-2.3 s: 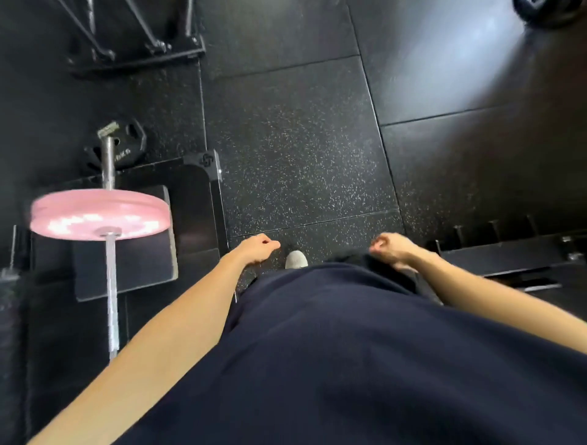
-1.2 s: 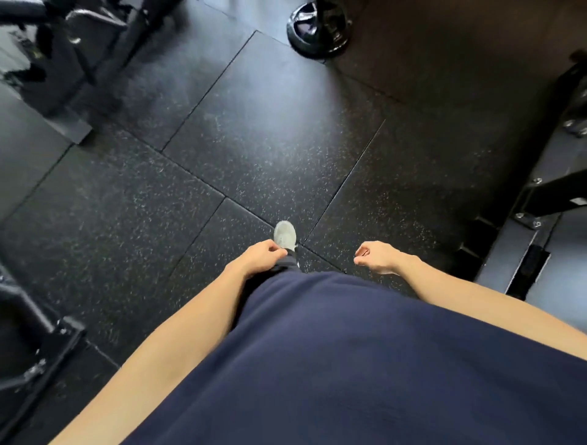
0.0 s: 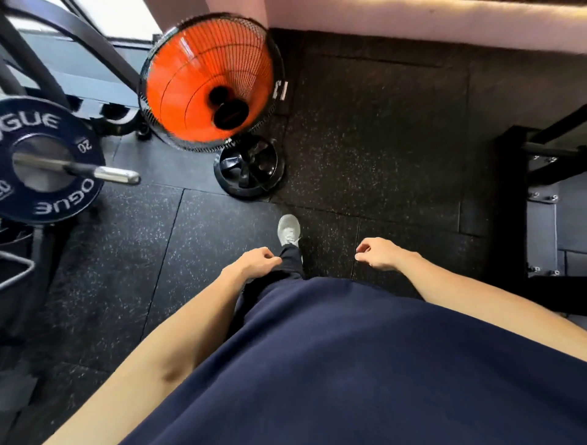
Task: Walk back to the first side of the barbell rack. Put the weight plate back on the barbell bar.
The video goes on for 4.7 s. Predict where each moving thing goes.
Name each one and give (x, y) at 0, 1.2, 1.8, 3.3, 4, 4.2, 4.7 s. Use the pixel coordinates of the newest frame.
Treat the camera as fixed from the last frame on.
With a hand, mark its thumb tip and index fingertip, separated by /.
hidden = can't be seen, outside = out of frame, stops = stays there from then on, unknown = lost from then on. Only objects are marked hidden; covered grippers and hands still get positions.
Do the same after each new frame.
left hand: (280, 255)/(274, 257) (371, 15)/(364, 23) (420, 7)/(421, 16) unknown
right hand: (355, 253)/(357, 251) (402, 54)/(405, 63) (407, 58)/(409, 73) unknown

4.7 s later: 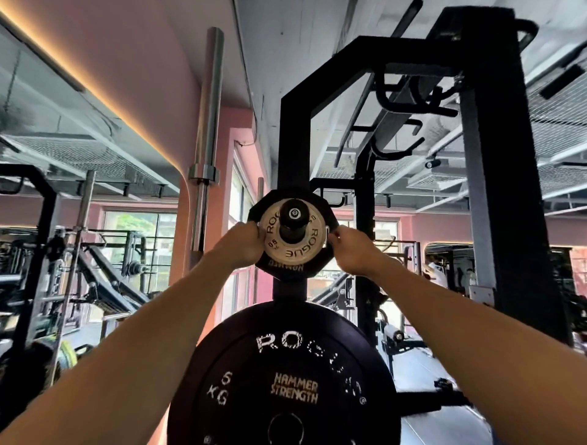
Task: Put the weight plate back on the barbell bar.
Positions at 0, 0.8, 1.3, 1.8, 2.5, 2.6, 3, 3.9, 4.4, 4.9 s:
small cream Rogue weight plate: (293, 232) (294, 219) (353, 240) outside outside outside outside outside outside outside
left hand: (264, 223)/(256, 236) (261, 215)/(257, 217) (307, 241)/(310, 231) outside unknown
right hand: (332, 238)/(333, 249) (324, 222)/(329, 225) (409, 248)/(407, 247) outside unknown

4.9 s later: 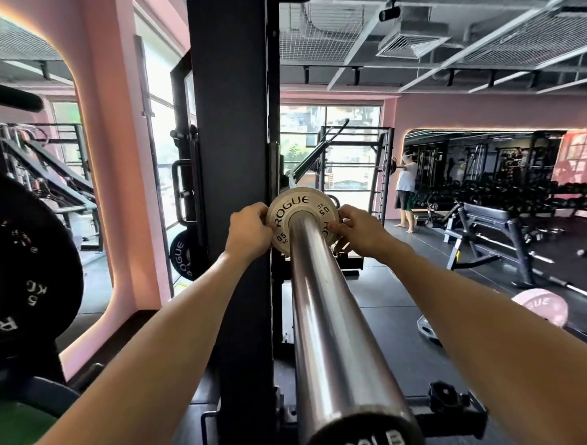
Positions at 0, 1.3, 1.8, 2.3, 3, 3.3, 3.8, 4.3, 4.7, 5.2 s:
small cream Rogue weight plate: (304, 218) (298, 205) stops
black barbell collar clamp: (445, 397) (445, 397) (445, 397) (445, 397) (451, 396) (449, 399) (470, 381) (542, 384) outside hidden
right hand: (330, 224)/(332, 224) (374, 288)/(384, 257) outside outside (479, 409)/(474, 397) (474, 405)/(471, 397) (499, 384)/(491, 361) outside outside unknown

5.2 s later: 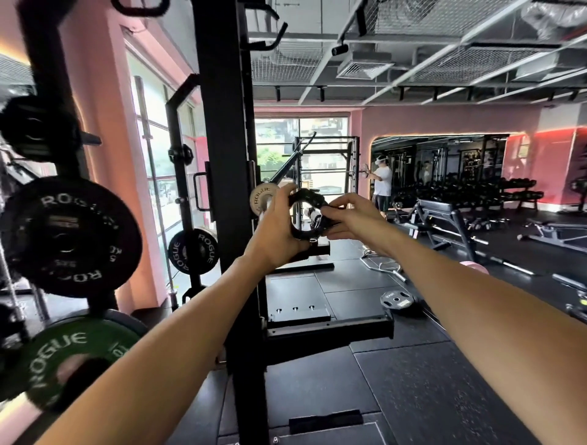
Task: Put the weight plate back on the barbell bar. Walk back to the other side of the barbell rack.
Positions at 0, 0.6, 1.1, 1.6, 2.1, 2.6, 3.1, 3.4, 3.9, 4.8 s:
black barbell collar clamp: (307, 214) (272, 226) (273, 223) (271, 210) (270, 200) stops
left hand: (310, 244)/(296, 192) (274, 253)/(261, 206) (276, 249)/(264, 204) (266, 226)/(263, 199) (265, 206)/(263, 196) (263, 206)/(263, 192) (262, 204)/(262, 195) (261, 208)/(263, 195) (273, 184)/(276, 195) (282, 274)/(275, 278)
right hand: (317, 212)/(328, 209) (293, 216)/(293, 219) (293, 218)/(293, 218) (286, 212)/(292, 215) (279, 204)/(281, 205) (275, 198)/(279, 203) (279, 196)/(272, 183) (277, 197)/(262, 186) (275, 199)/(275, 199) (305, 267)/(310, 263)

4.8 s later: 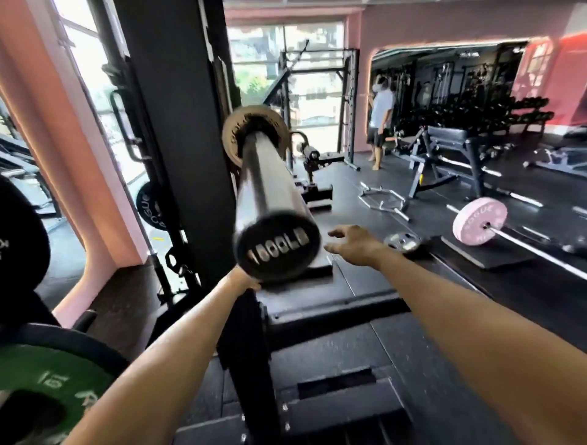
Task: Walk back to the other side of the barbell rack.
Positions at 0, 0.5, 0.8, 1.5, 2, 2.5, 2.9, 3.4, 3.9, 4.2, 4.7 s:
left hand: (287, 263)/(276, 269) outside outside outside (523, 412)/(509, 409) (507, 317)/(499, 321) (458, 268)/(452, 276) (421, 232)/(416, 238) (391, 204)/(388, 209) (371, 194)/(369, 198) (349, 180)/(347, 184)
right hand: (327, 252)/(333, 241) outside outside outside outside (560, 318)/(560, 325) (496, 261)/(497, 266) (446, 227)/(448, 231) (411, 199)/(412, 202) (394, 192)/(396, 195) (368, 179)/(370, 181)

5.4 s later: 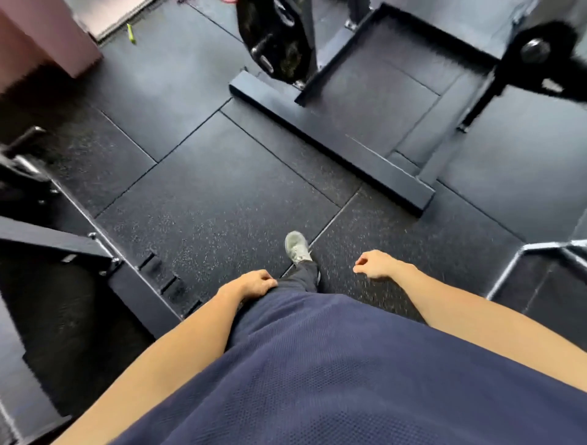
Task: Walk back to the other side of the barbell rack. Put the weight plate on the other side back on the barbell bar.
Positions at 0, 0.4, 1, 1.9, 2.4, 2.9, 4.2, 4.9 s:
left hand: (276, 278)/(271, 281) (250, 174)/(248, 183) (191, 72)/(191, 85) outside outside outside unknown
right hand: (351, 264)/(355, 264) (318, 155)/(321, 158) (247, 45)/(252, 52) outside outside outside unknown

